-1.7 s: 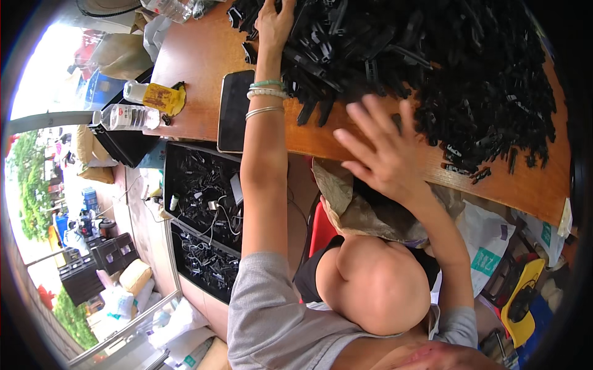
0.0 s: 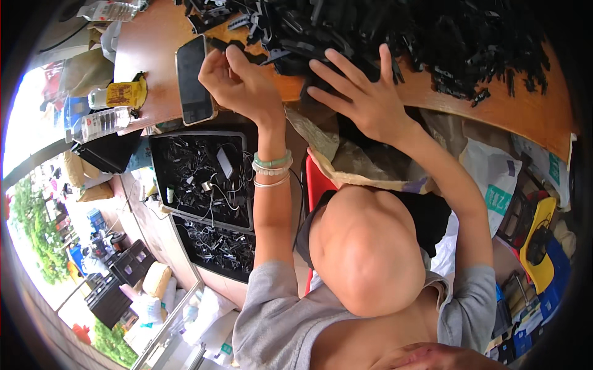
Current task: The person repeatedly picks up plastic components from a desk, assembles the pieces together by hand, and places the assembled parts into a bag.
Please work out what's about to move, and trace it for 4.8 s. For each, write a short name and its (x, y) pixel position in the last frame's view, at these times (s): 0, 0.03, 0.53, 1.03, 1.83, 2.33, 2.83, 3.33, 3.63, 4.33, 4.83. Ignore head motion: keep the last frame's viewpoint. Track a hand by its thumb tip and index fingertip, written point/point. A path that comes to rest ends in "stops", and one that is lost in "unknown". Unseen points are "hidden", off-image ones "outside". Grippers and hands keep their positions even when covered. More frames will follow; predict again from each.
black plastic housing: (225, 49) (227, 56) (339, 108) (369, 121) (404, 129) (395, 134) hidden hidden hidden hidden hidden
small black plastic lever: hidden hidden hidden (412, 112) (420, 134) (410, 134) hidden hidden hidden hidden hidden
black plastic housing: hidden hidden hidden hidden hidden hidden hidden (353, 106) (389, 108) (396, 121) (401, 133)
small black plastic lever: (480, 96) (480, 96) (480, 96) (480, 96) (480, 96) (480, 96) (482, 99) (497, 126) (436, 122) (415, 132) (415, 142)
left hand: (234, 38)/(225, 42) (235, 48)/(226, 51) (326, 116)/(321, 108) (363, 110)/(368, 107) (398, 144)/(402, 118) (391, 142)/(393, 114) (290, 58)/(293, 46) (360, 120)/(348, 94) (384, 107)/(379, 105) (392, 141)/(393, 108) (390, 150)/(397, 118)
right hand: (344, 97)/(316, 87) (341, 96)/(313, 87) (395, 71)/(404, 69) (424, 114)/(427, 100) (408, 135)/(415, 110) (410, 138)/(410, 119) (486, 110)/(485, 97) (488, 118)/(496, 111) (436, 125)/(434, 108) (411, 129)/(418, 120) (406, 138)/(417, 116)

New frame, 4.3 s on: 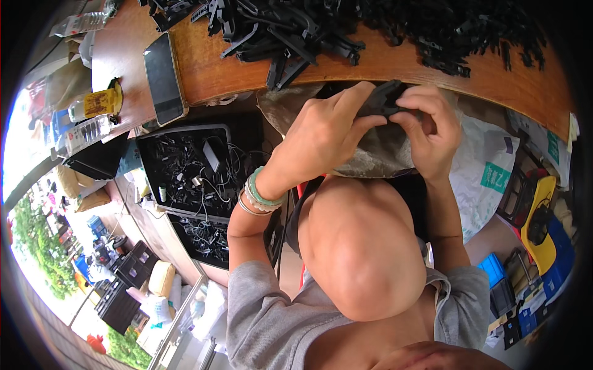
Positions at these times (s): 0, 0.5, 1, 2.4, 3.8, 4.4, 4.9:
black plastic housing: (380, 98) (385, 112) (382, 111) hidden hidden hidden hidden
small black plastic lever: (400, 110) (401, 122) (399, 115) hidden hidden hidden hidden
black plastic housing: hidden hidden hidden (317, 86) (388, 122) hidden hidden
small black plastic lever: hidden hidden hidden (476, 78) (405, 131) hidden hidden
black plastic housing: hidden hidden hidden hidden (298, 70) (307, 63) (367, 110)
small black plastic lever: hidden hidden hidden hidden (472, 76) (472, 73) (386, 124)
left hand: (377, 121)/(374, 84) (374, 131)/(380, 95) (374, 127)/(380, 97) (304, 85)/(306, 69) (377, 139)/(385, 108) (294, 75)/(292, 69) (346, 112)/(359, 104)
right hand: (397, 106)/(405, 96) (392, 117)/(403, 91) (386, 117)/(395, 96) (476, 81)/(488, 70) (403, 123)/(407, 106) (474, 80)/(477, 73) (394, 123)/(388, 115)

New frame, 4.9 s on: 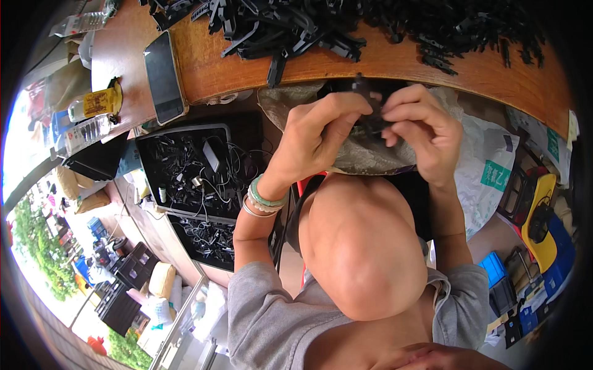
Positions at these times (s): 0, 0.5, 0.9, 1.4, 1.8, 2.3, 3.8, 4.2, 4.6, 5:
black plastic housing: (368, 106) (378, 107) (385, 107) (385, 116) (386, 115) hidden hidden hidden hidden hidden
small black plastic lever: (387, 120) (395, 116) (397, 119) (402, 118) (403, 117) hidden hidden hidden hidden hidden
black plastic housing: hidden hidden hidden hidden hidden hidden (333, 84) (374, 93) (374, 99) (378, 104)
small black plastic lever: hidden hidden hidden hidden hidden hidden (424, 81) (396, 105) (401, 103) (400, 115)
left hand: (347, 109)/(359, 100) (374, 124)/(375, 95) (373, 129)/(379, 94) (374, 128)/(383, 100) (373, 126)/(382, 100) (338, 83)/(337, 75) (324, 91)/(324, 75) (361, 94)/(369, 84) (376, 117)/(376, 87) (374, 127)/(374, 92)
right hand: (395, 120)/(389, 111) (385, 117)/(393, 108) (387, 114)/(404, 91) (383, 122)/(397, 101) (381, 122)/(395, 102) (402, 109)/(407, 94) (417, 89)/(417, 72) (394, 108)/(389, 96) (398, 104)/(394, 92) (393, 110)/(400, 81)

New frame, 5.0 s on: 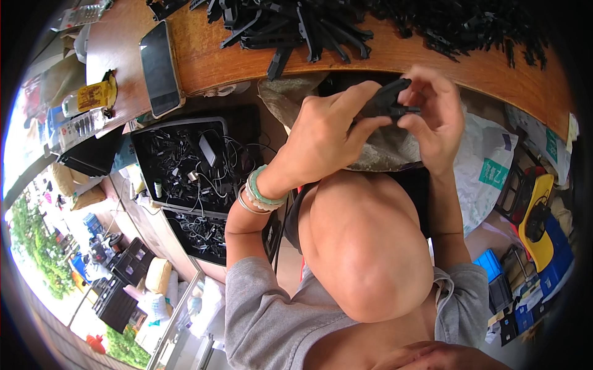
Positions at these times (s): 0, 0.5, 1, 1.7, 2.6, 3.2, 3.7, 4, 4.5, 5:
black plastic housing: (382, 98) (389, 109) hidden hidden hidden hidden hidden hidden hidden hidden
black plastic housing: (309, 39) (309, 39) (303, 32) (389, 91) (390, 105) hidden hidden hidden hidden hidden
small black plastic lever: hidden hidden (459, 68) (403, 106) (408, 110) hidden hidden hidden hidden hidden
black plastic housing: hidden hidden hidden (330, 43) (330, 43) (319, 38) (362, 79) (358, 86) (382, 93) (397, 106)
small black plastic lever: hidden hidden hidden hidden hidden (402, 49) (412, 91) (413, 116) (406, 105) (411, 109)
left hand: (377, 121)/(378, 86) (381, 125)/(386, 93) (310, 45)/(301, 46) (377, 94)/(379, 82) (381, 123)/(386, 93) (344, 65)/(326, 65) (361, 102)/(362, 62) (375, 100)/(376, 84) (386, 107)/(384, 80) (383, 120)/(394, 90)
right hand: (397, 105)/(405, 75) (394, 111)/(398, 89) (446, 59)/(450, 55) (395, 109)/(400, 98) (398, 108)/(405, 88) (404, 51)/(419, 55) (407, 94)/(410, 61) (407, 119)/(405, 105) (396, 106)/(402, 95) (394, 113)/(404, 85)

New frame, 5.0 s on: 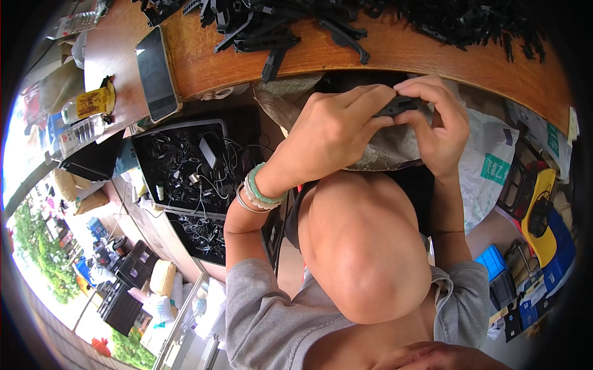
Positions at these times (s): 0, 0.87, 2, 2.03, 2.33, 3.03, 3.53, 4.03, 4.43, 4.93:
black plastic housing: (348, 43) (348, 43) (383, 83) (383, 82) (385, 87) (394, 97) (388, 98) hidden hidden hidden
small black plastic lever: hidden hidden (398, 96) (398, 94) (399, 97) (410, 104) (407, 101) hidden hidden hidden
black plastic housing: hidden hidden (346, 28) (346, 28) (346, 28) (346, 28) (346, 28) (351, 48) (343, 46) (377, 78)
small black plastic lever: hidden hidden hidden hidden hidden hidden hidden (477, 58) (457, 74) (389, 107)
left hand: (380, 119)/(390, 88) (374, 100)/(369, 78) (365, 90)/(372, 71) (372, 93)/(377, 76) (382, 108)/(381, 73) (380, 114)/(384, 84) (378, 110)/(378, 88) (342, 39)/(342, 30) (346, 59)/(328, 54) (365, 69)/(375, 71)
right hand: (390, 111)/(400, 83) (408, 99)/(407, 80) (398, 99)/(395, 86) (398, 98)/(396, 85) (400, 99)/(401, 83) (393, 109)/(398, 78) (396, 104)/(400, 80) (471, 58)/(473, 51) (456, 81)/(459, 69) (402, 109)/(394, 93)

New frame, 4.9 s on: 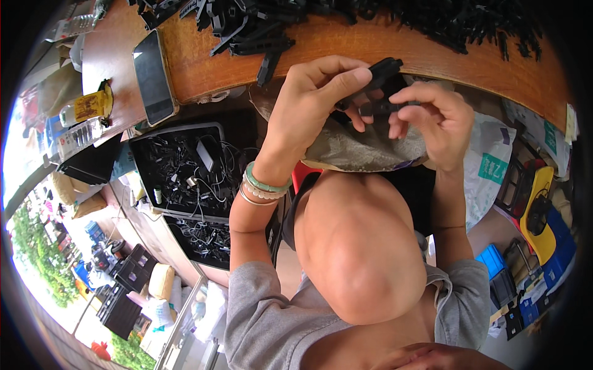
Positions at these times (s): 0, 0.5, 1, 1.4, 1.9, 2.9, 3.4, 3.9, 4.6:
black plastic housing: (372, 80) (384, 91) (384, 99) hidden hidden hidden hidden hidden hidden
small black plastic lever: (385, 108) (403, 104) (403, 102) hidden hidden hidden hidden hidden hidden
black plastic housing: hidden hidden hidden hidden (333, 34) (394, 76) (381, 89) (394, 96) hidden
small black plastic lever: hidden hidden hidden hidden (473, 63) (398, 96) (397, 100) (405, 108) hidden
left hand: (361, 70)/(371, 73) (369, 107)/(376, 74) (375, 114)/(381, 84) (343, 44)/(343, 26) (348, 38)/(325, 40) (371, 83)/(383, 73) (375, 112)/(380, 80) (376, 114)/(384, 83) (357, 108)/(349, 83)
right hand: (397, 110)/(390, 95) (399, 94)/(408, 71) (388, 102)/(396, 82) (421, 60)/(429, 50) (460, 51)/(466, 44) (405, 97)/(409, 82) (406, 98)/(407, 83) (402, 105)/(402, 76) (405, 96)/(405, 76)

